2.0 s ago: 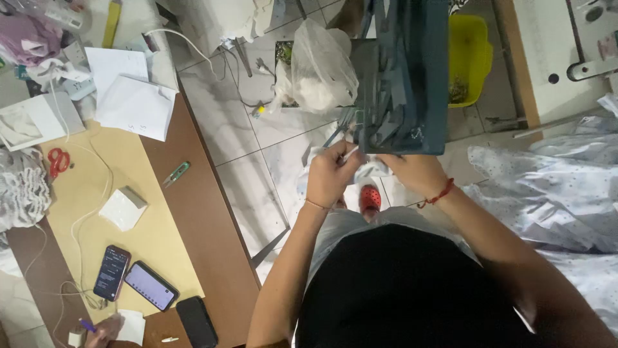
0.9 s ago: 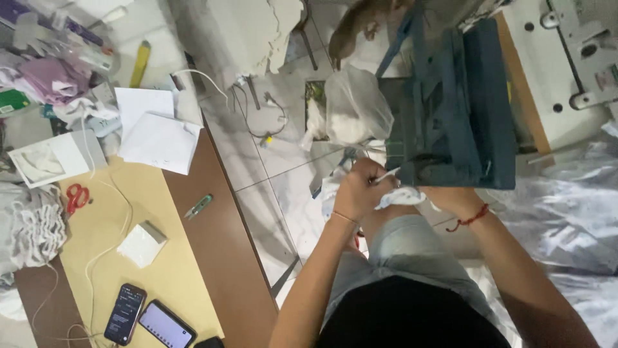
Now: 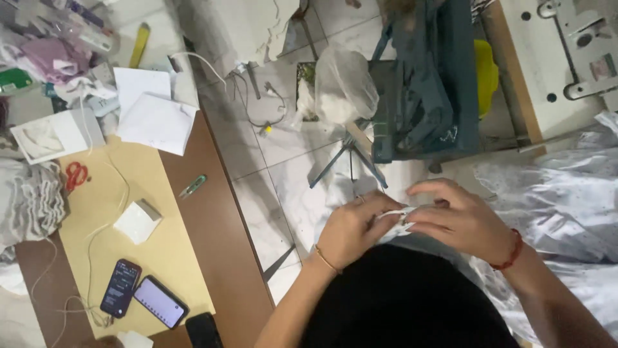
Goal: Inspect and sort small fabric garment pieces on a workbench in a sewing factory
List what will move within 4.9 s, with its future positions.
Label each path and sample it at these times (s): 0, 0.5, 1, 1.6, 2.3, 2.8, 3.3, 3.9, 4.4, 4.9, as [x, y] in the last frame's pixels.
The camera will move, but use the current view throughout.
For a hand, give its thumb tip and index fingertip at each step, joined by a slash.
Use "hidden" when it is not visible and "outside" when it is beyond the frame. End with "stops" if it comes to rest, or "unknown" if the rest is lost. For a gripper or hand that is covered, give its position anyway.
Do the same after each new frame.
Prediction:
white baby garment with blue dots: [391, 218] [417, 218] [430, 218] [426, 210] [422, 206] [424, 211] [427, 207] [429, 208] [425, 208] [420, 209]
left hand: [395, 216]/[401, 210] [437, 232]/[441, 222] [439, 226]/[433, 228] [435, 228]/[426, 223] [434, 222]/[426, 221] [434, 223]/[426, 221] [435, 217]/[425, 217] stops
right hand: [412, 226]/[410, 219] [449, 228]/[455, 211] [456, 215]/[453, 222] [439, 57]/[445, 61] [437, 58]/[442, 65] [406, 162]/[394, 157] [451, 97]/[450, 104] [450, 106]/[459, 105] [461, 99]/[461, 103] [442, 129]/[448, 135]

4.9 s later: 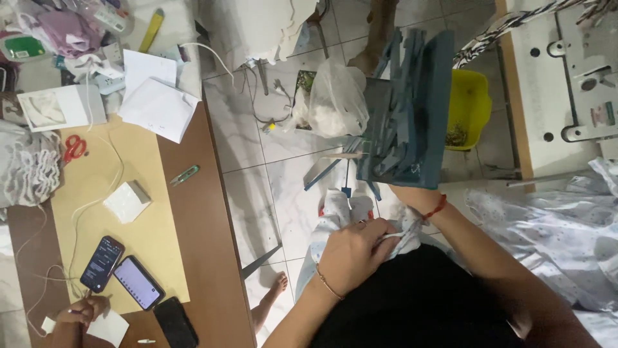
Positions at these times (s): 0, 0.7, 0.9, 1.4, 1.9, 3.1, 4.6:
white baby garment with blue dots: [386, 230] [385, 234] [391, 241] [390, 245] [361, 248] [334, 250] [358, 194]
left hand: [395, 239]/[389, 237] [393, 239]/[390, 237] [383, 244]/[383, 231] [353, 251]/[342, 256] [335, 251]/[316, 238] [316, 272]/[289, 255] [358, 172]/[352, 173]
right hand: [423, 154]/[428, 161] [400, 210]/[390, 204] [398, 261]/[387, 229] [452, 307]/[459, 298] [363, 244]/[374, 238] [350, 269]/[337, 252] [367, 160]/[372, 156]

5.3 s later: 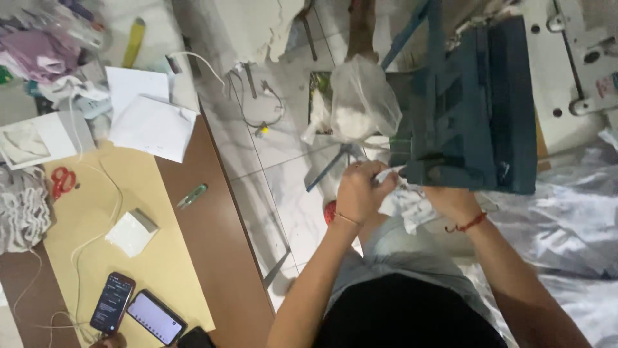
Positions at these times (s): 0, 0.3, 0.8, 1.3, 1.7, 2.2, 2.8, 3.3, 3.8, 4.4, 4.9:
white baby garment with blue dots: [406, 201] [405, 201] [429, 249] [464, 248] [462, 243] [467, 249] [467, 263] [463, 267] [460, 263] [451, 259] [505, 259]
left hand: [394, 173]/[386, 176] [392, 172]/[385, 168] [417, 257]/[419, 238] [470, 254]/[456, 245] [475, 256]/[462, 243] [484, 257]/[455, 240] [498, 274]/[472, 262] [492, 276]/[471, 266] [489, 271]/[468, 260] [483, 272]/[460, 259] [444, 254]/[448, 236]
right hand: [406, 164]/[412, 156] [408, 166]/[415, 159] [430, 222]/[421, 219] [471, 242]/[458, 235] [462, 237]/[460, 235] [484, 241]/[476, 244] [485, 251]/[475, 254] [478, 258]/[474, 266] [473, 254]/[468, 260] [466, 254]/[460, 257] [594, 267]/[576, 256]

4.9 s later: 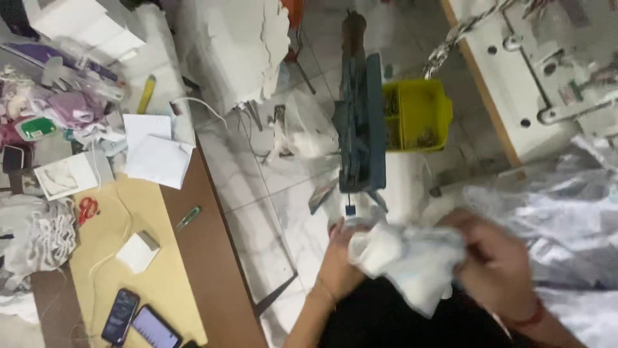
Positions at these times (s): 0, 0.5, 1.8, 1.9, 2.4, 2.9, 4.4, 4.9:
white baby garment with blue dots: [410, 256] [543, 226] [520, 286] [564, 312] outside outside outside outside
left hand: [375, 259]/[380, 242] [371, 254]/[368, 240] [419, 245]/[418, 248] [451, 242]/[455, 251] outside outside outside outside
right hand: [452, 253]/[446, 246] outside outside outside outside outside outside outside

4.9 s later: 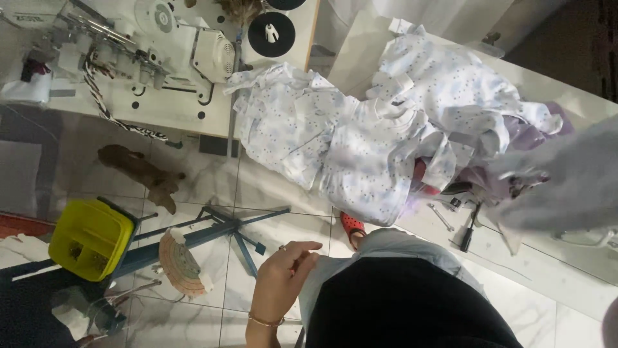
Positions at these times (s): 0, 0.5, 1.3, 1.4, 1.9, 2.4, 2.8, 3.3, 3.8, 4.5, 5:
white baby garment with blue dots: [565, 184] [515, 142] [449, 87] [449, 87] [449, 87] [449, 87] [449, 87] [449, 87] [444, 68] [464, 77] [464, 77]
white baby garment with blue dots: [375, 159] [375, 159] [375, 159] [375, 159] [375, 159] [356, 163] [307, 186] [312, 128] [296, 120] [279, 117] [277, 130]
left hand: [314, 257]/[318, 248] [320, 253]/[322, 244] [312, 258]/[315, 247] [314, 254]/[317, 243] [317, 257]/[319, 245] [328, 253]/[330, 241] [327, 236]/[292, 194] [307, 130]/[290, 116] [355, 186]/[338, 155] [329, 145]/[311, 132] [347, 179]/[342, 178]

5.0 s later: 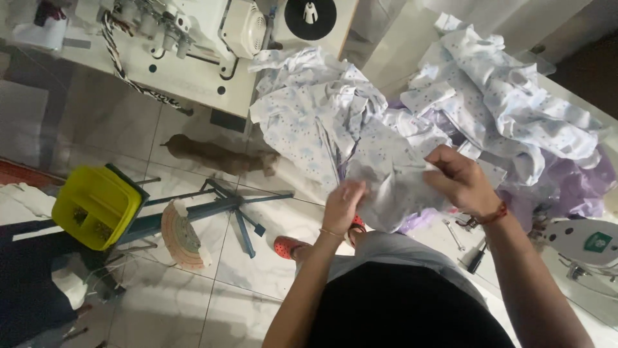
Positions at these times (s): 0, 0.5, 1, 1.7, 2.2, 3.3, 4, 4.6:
white baby garment with blue dots: [396, 179] [414, 179] [396, 200] [398, 198] [378, 234] [368, 228] [360, 219] [355, 221]
left hand: [370, 186]/[363, 182] [376, 173]/[382, 159] [358, 204]/[356, 190] [356, 209]/[344, 214] [320, 265]/[301, 257] [359, 232]/[356, 222] [368, 235]/[363, 226] [363, 232]/[350, 227]
right hand: [428, 174]/[427, 169] [480, 175]/[477, 167] [432, 190]/[431, 184] [437, 188]/[443, 180] [448, 235]/[451, 226] [375, 222]/[371, 215] [377, 221]/[372, 222] [369, 228]/[365, 225]

